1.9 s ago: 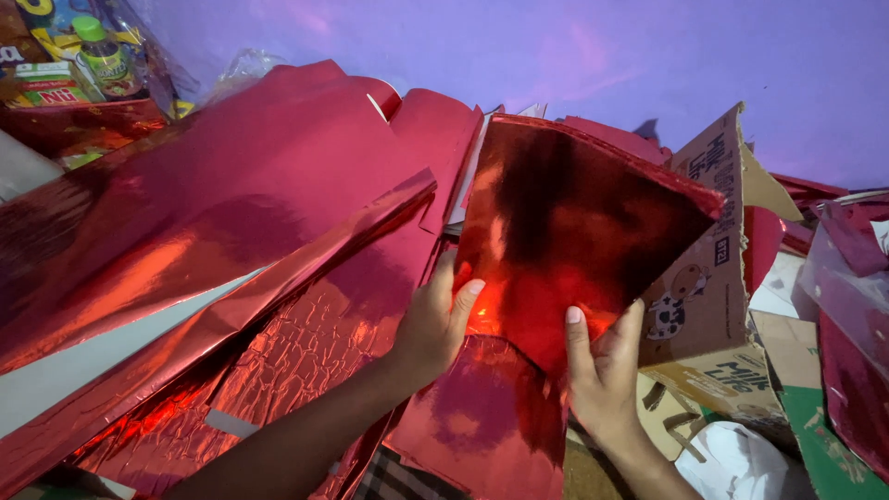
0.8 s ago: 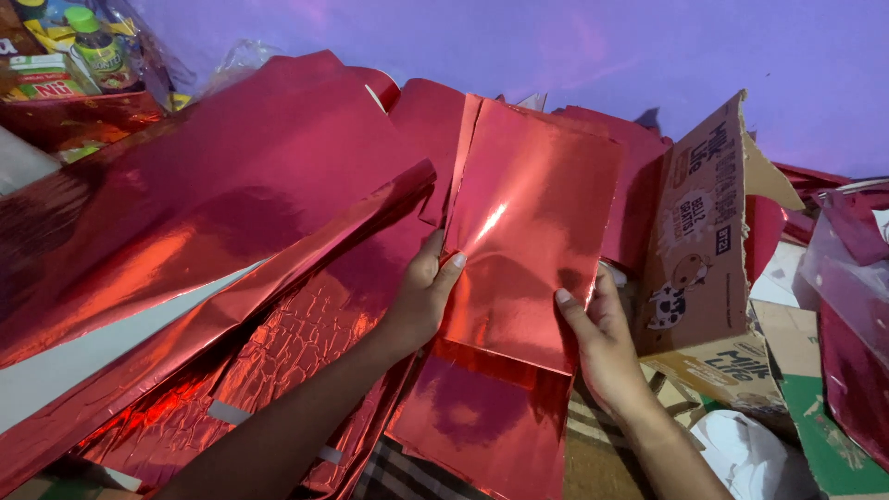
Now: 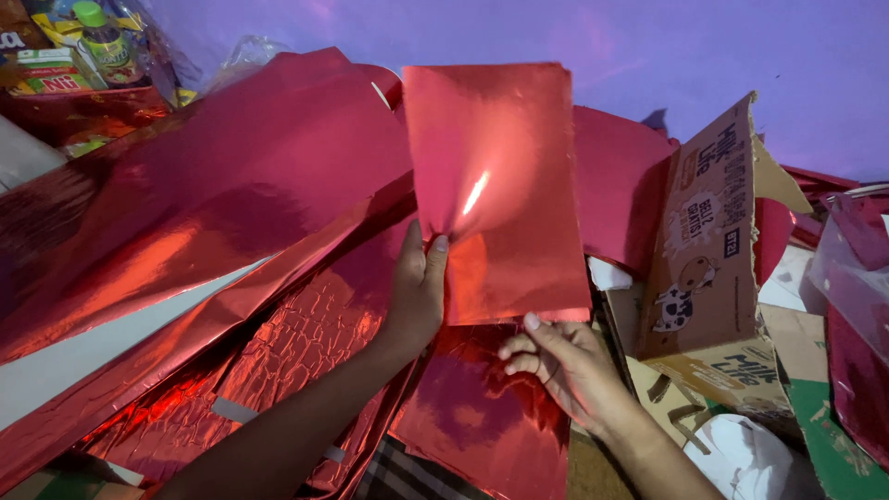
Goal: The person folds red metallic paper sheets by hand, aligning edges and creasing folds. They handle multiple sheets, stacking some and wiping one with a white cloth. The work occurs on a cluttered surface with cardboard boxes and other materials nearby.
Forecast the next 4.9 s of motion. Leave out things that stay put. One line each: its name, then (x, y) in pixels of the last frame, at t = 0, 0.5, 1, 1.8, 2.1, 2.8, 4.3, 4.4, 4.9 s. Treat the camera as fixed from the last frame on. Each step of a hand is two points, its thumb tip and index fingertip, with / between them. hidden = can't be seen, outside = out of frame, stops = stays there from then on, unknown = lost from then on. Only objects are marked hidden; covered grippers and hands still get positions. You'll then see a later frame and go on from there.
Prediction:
stack of red metallic paper sheets: (497, 194) (522, 215) (620, 194) (607, 182) stops
stack of red metallic sheets, some crinkled: (479, 412) (479, 412) (479, 412) (479, 412) (479, 412) (479, 412) (483, 382) (481, 383) (490, 375)
left hand: (442, 236)/(446, 204) (466, 252)/(477, 231) (468, 251)/(492, 252) (481, 256)/(502, 268) (488, 264)/(504, 283) (471, 281)/(484, 257) (495, 289)/(491, 256) (496, 290)/(496, 279) (488, 274)/(473, 311)
right hand: (530, 321)/(517, 329) (523, 319)/(502, 327) (592, 271)/(582, 276) (605, 249)/(603, 254) (613, 264)/(604, 246) (507, 351)/(525, 268) (530, 320)/(528, 271) (537, 310)/(536, 272) (538, 302)/(531, 295)

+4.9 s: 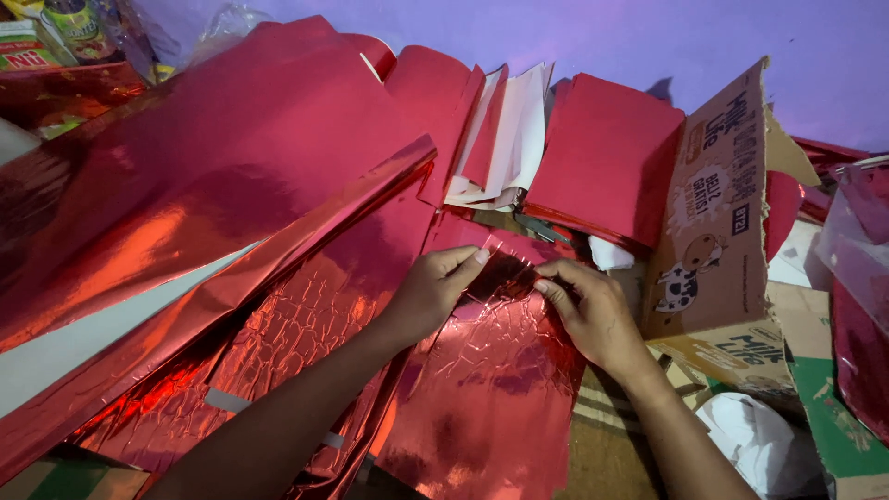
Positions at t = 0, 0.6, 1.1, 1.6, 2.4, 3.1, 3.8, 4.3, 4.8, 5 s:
stack of red metallic sheets, some crinkled: (486, 364) (499, 352) (472, 344) (452, 243) (475, 321) (473, 329) (486, 331) (489, 339) (494, 305) (498, 301)
smooth red metallic sheet: hidden hidden (549, 427) (587, 269) (582, 419) (603, 394) (582, 340) hidden hidden hidden
left hand: (484, 256)/(469, 295) (482, 259)/(465, 284) (454, 240)/(458, 253) (371, 182)/(388, 185) (448, 228)/(432, 254) (456, 236)/(444, 265) (458, 235)/(470, 227) (463, 250)/(476, 238) (446, 222)/(457, 211) (442, 214)/(455, 207)
right hand: (536, 284)/(529, 277) (620, 244)/(598, 228) (531, 316)/(532, 262) (687, 255)/(701, 262) (641, 401)/(644, 386) (629, 369)/(644, 347) (588, 323)/(589, 279) (543, 274)/(562, 228) (539, 290)/(552, 242) (540, 294)/(543, 250)

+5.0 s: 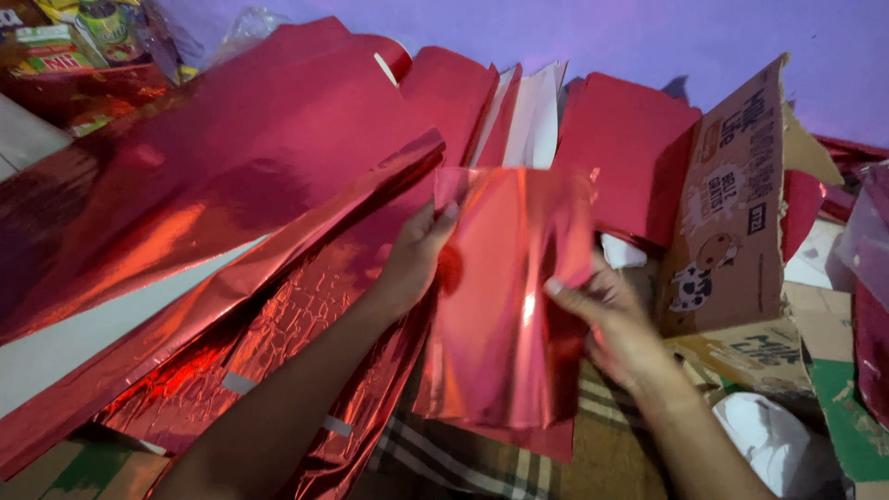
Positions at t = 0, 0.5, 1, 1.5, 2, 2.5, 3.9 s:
stack of red metallic sheets, some crinkled: (507, 294) (548, 264) (579, 282) (544, 257) (541, 259) (598, 233) (576, 220)
left hand: (452, 206)/(466, 200) (460, 278)/(465, 224) (491, 280)/(460, 247) (459, 222)/(475, 231) (478, 233)/(471, 197) (513, 260)/(502, 204) (501, 249)/(500, 254)
right hand: (548, 287)/(552, 244) (590, 266)/(605, 218) (608, 259)/(615, 238) (568, 256)/(582, 235) (577, 253)/(590, 247) (586, 277)/(633, 245) (588, 261)/(597, 246)

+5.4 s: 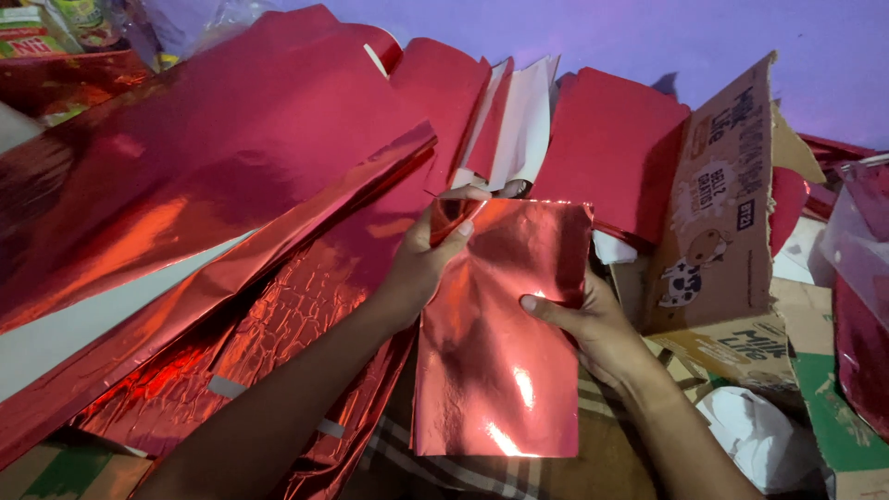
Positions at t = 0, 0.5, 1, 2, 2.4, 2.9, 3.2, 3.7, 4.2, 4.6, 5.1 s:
stack of red metallic sheets, some crinkled: (503, 322) (535, 277) (533, 253) (545, 229) (584, 221) (581, 189) (557, 192) (562, 187) (568, 184) (555, 193) (544, 198)
left hand: (469, 229)/(481, 203) (488, 266)/(498, 253) (482, 246)/(490, 242) (467, 236)/(479, 236) (488, 253)/(471, 274) (480, 246)/(465, 270) (469, 250)/(476, 250) (478, 249)/(490, 240) (474, 227)/(490, 223) (459, 228)/(470, 230) (472, 232)/(483, 223)
right hand: (514, 303)/(521, 272) (552, 269)/(562, 255) (545, 285)/(550, 273) (564, 274)/(558, 266) (547, 278)/(546, 262) (550, 271)/(548, 263) (551, 266)/(546, 260) (564, 262)/(559, 258) (571, 263)/(561, 260) (578, 253)/(560, 259) (575, 263)/(555, 263)

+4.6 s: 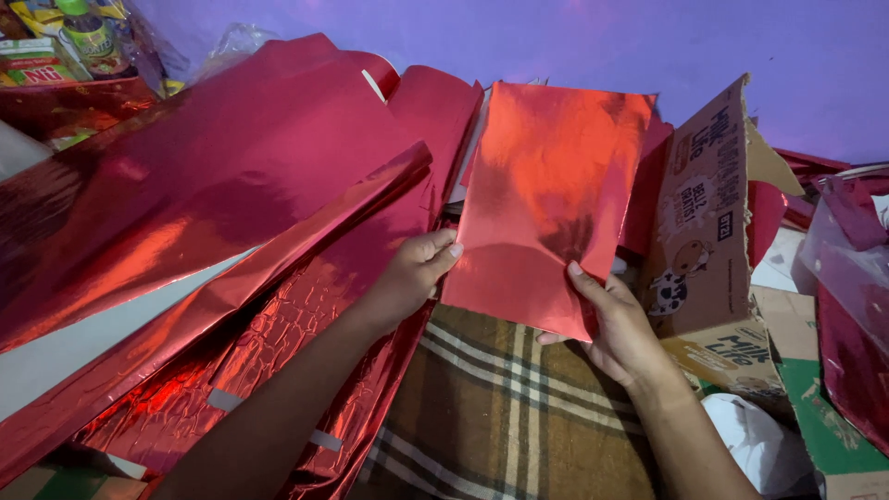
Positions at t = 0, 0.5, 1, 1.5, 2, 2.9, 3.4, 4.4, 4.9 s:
stack of red metallic sheets, some crinkled: (545, 208) (535, 213) (512, 192) (555, 172) (561, 172) (506, 266) (516, 256) (555, 213) (557, 204)
left hand: (454, 243)/(465, 244) (467, 246)/(477, 238) (452, 235)/(469, 223) (454, 232)/(472, 232) (463, 232)/(487, 252) (454, 248)/(445, 222) (472, 255)/(463, 210) (491, 249)/(477, 208) (475, 246)/(470, 210)
right hand: (569, 265)/(551, 271) (566, 274)/(547, 275) (511, 298)/(477, 320) (539, 283)/(517, 296) (568, 261)/(539, 277) (559, 279)/(564, 230) (560, 273)/(575, 226) (573, 273)/(594, 235) (560, 277)/(569, 267)

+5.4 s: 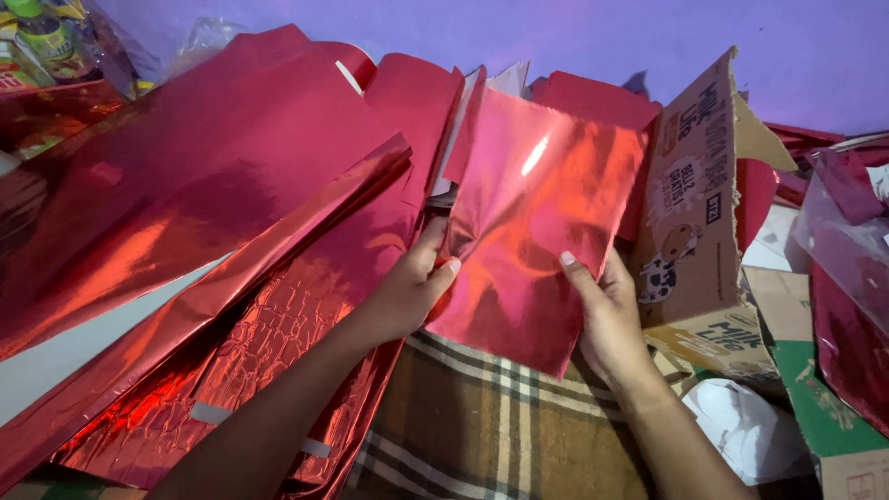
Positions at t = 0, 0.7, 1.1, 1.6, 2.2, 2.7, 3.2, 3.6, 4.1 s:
stack of red metallic sheets, some crinkled: (535, 229) (495, 197) (477, 174) (483, 183) (487, 180) (574, 160) (483, 183) (556, 207) (549, 192)
left hand: (460, 263)/(466, 213) (443, 240)/(445, 200) (430, 230)/(425, 190) (442, 239)/(440, 204) (445, 233)/(443, 201) (443, 224)/(455, 220) (438, 230)/(433, 199) (457, 245)/(457, 201) (461, 242)/(454, 210)
right hand: (564, 247)/(564, 236) (534, 268)/(538, 230) (523, 285)/(522, 254) (502, 296)/(484, 292) (504, 290)/(494, 291) (565, 254)/(559, 274) (535, 278)/(546, 244) (577, 250)/(582, 224) (565, 263)/(555, 253)

